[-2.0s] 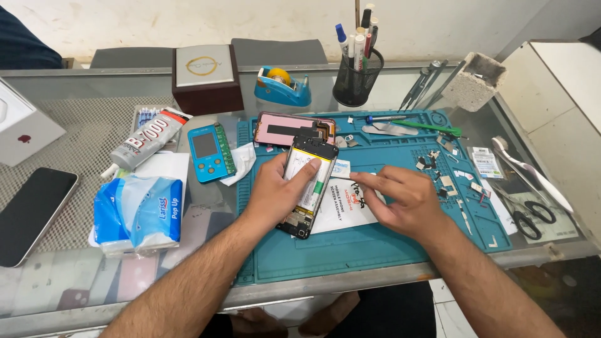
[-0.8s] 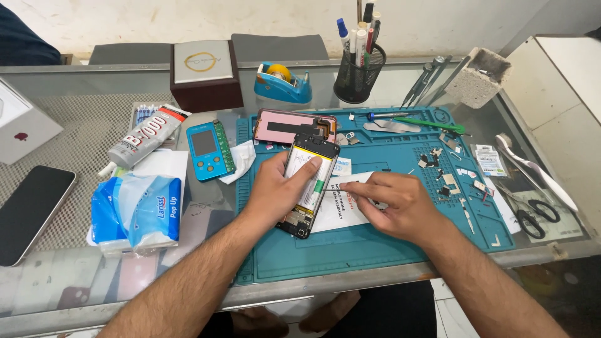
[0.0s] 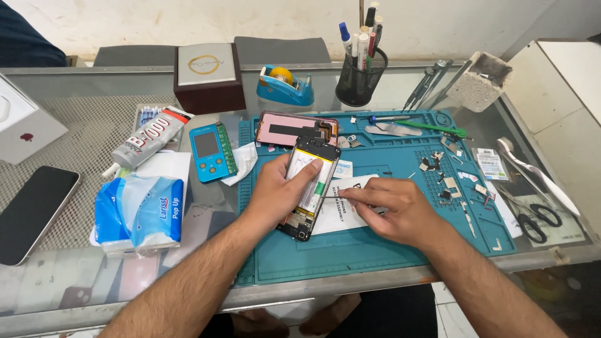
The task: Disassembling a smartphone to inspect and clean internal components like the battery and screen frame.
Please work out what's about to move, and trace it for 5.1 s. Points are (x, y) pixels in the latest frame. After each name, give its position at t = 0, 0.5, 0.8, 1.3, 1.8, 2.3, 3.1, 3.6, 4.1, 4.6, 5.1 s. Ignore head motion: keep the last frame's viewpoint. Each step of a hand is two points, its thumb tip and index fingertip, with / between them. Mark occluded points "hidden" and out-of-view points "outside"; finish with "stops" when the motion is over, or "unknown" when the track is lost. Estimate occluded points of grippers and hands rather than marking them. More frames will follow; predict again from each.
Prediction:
thin metal pry tool: (344, 197) (348, 189) (346, 195) (351, 182) (357, 172) (358, 167) (347, 190) (346, 192) (343, 199) (342, 201) (364, 189)
right hand: (356, 192)/(344, 192) (358, 190)/(346, 188) (357, 193)/(345, 192) (363, 186)/(349, 185) (366, 175)/(353, 173) (367, 170)/(357, 166) (357, 191)/(346, 191) (356, 193)/(346, 193) (352, 196)/(342, 198) (353, 198)/(342, 200) (345, 205)/(340, 198)

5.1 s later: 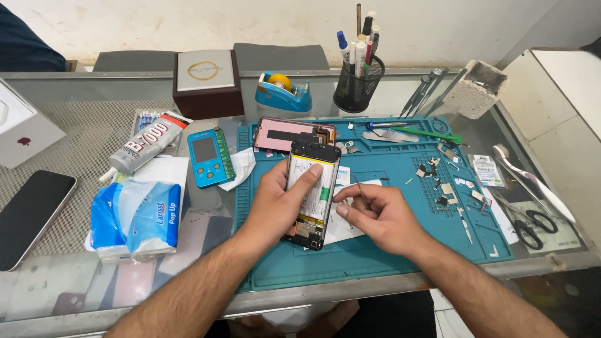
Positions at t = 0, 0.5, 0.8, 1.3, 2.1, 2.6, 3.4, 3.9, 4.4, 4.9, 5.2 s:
opened black smartphone with exposed battery: (311, 194) (316, 193) (316, 194) (316, 192) (317, 184) (318, 182) (317, 181) (319, 184) (318, 182) (318, 178) (318, 176)
thin metal pry tool: (362, 194) (367, 197) (367, 197) (366, 194) (367, 186) (371, 185) (370, 188) (371, 188) (371, 189) (371, 190) (374, 196)
left hand: (323, 166)/(319, 173) (329, 175)/(324, 173) (330, 175)/(325, 172) (330, 175)/(324, 171) (322, 189)/(313, 161) (324, 186)/(313, 160) (324, 185)/(316, 156) (327, 187)/(318, 159) (325, 184)/(316, 157) (323, 180)/(313, 149) (324, 175)/(301, 136)

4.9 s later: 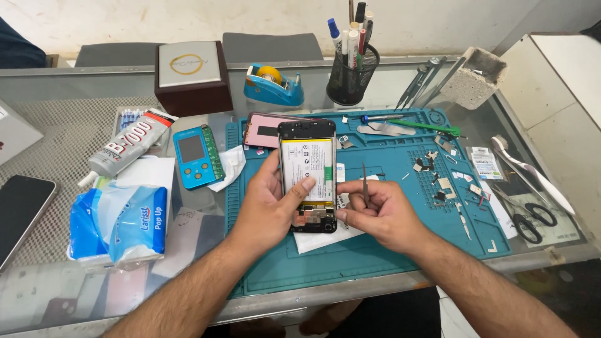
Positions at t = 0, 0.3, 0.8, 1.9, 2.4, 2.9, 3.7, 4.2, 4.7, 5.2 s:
opened black smartphone with exposed battery: (309, 177) (310, 174) (312, 182) (295, 175) (290, 174) (298, 162) (285, 163) (285, 164) (278, 159) (275, 157)
thin metal pry tool: (365, 187) (368, 194) (366, 198) (327, 210) (320, 220) (347, 185) (333, 194) (334, 195) (327, 196) (324, 196)
left hand: (313, 180)/(303, 146) (314, 175)/(290, 133) (311, 183)/(301, 146) (296, 180)/(295, 143) (292, 180)/(295, 142) (300, 174)/(288, 137) (286, 163)/(282, 137) (286, 164)/(283, 138) (278, 159)/(263, 134) (273, 156)/(253, 137)
right hand: (342, 214)/(332, 191) (340, 217)/(332, 192) (338, 224)/(329, 196) (332, 209)/(320, 203) (332, 215)/(320, 217) (357, 180)/(347, 182) (340, 187)/(332, 192) (340, 188)/(332, 193) (340, 190)/(329, 192) (336, 189)/(325, 189)

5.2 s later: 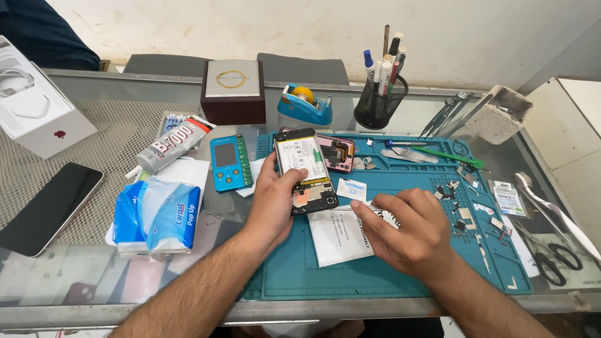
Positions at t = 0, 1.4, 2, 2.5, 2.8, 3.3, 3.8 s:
opened black smartphone with exposed battery: (305, 171) (308, 173) (308, 172) (311, 171) (313, 177) (321, 177) (326, 177)
thin metal pry tool: (353, 211) (347, 213) (353, 209) (375, 213) (373, 215) (380, 218) hidden
left hand: (305, 170)/(285, 150) (306, 172)/(293, 152) (311, 172)/(283, 153) (316, 174)/(298, 154) (327, 180)/(314, 163) (330, 194)/(321, 154) (336, 194)/(321, 165)
right hand: (364, 206)/(354, 205) (350, 217)/(344, 207) (361, 206)/(352, 202) (343, 225)/(361, 185) (332, 234)/(351, 184) (352, 232)/(353, 197) (356, 231)/(353, 195)

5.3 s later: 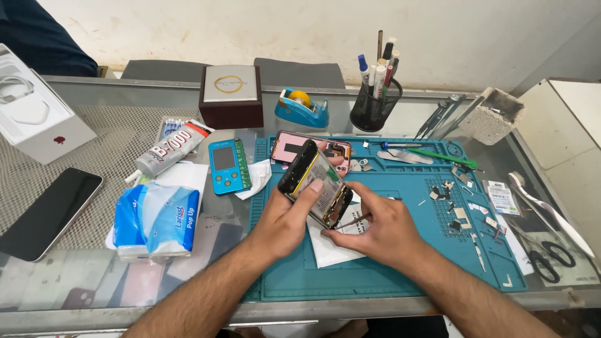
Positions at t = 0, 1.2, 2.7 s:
opened black smartphone with exposed battery: (316, 185) (325, 224) (305, 196)
thin metal pry tool: (353, 222) (390, 211) (394, 173)
left hand: (320, 184)/(327, 147) (326, 226)/(356, 204) (314, 206)/(336, 179)
right hand: (331, 233)/(347, 183) (398, 217)/(375, 199) (419, 174)/(395, 173)

